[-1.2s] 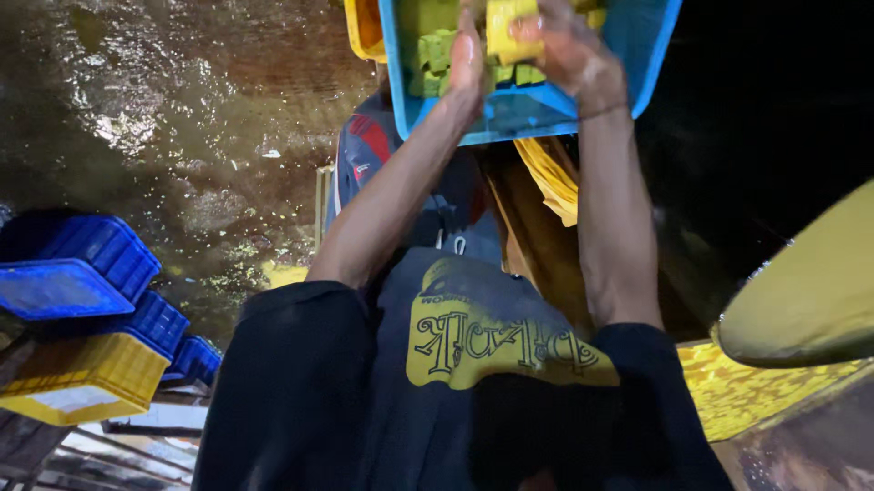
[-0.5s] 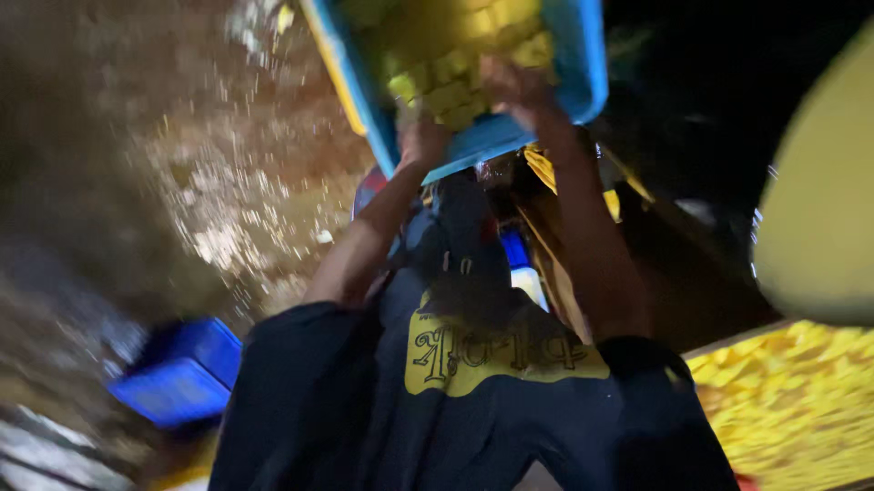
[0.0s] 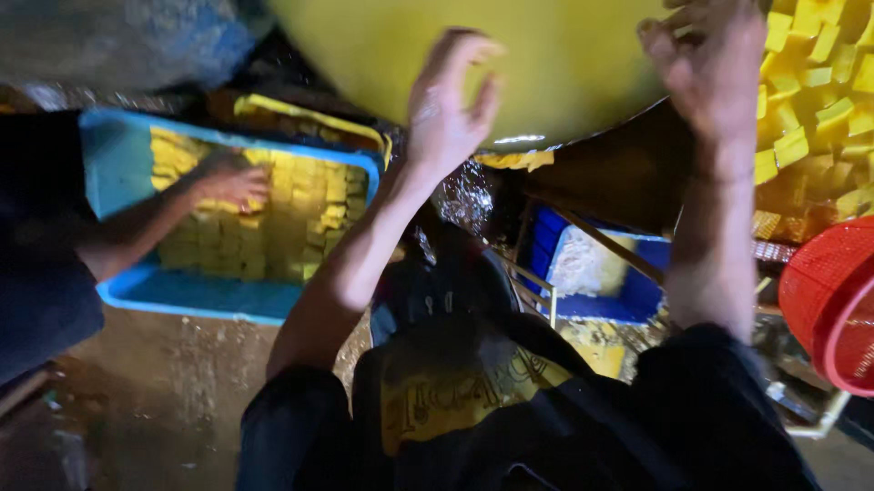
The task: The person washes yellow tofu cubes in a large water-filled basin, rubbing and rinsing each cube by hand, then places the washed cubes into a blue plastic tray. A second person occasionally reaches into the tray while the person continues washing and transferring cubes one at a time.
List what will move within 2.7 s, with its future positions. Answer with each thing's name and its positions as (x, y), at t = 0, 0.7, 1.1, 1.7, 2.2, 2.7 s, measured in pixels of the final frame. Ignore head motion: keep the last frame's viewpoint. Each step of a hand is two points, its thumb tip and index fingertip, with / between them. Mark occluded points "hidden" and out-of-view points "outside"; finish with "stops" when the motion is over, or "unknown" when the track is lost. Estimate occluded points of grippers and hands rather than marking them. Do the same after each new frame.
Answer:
left hand: (491, 75)/(492, 47) outside outside outside outside outside
right hand: (651, 45)/(663, 21) outside outside outside outside outside

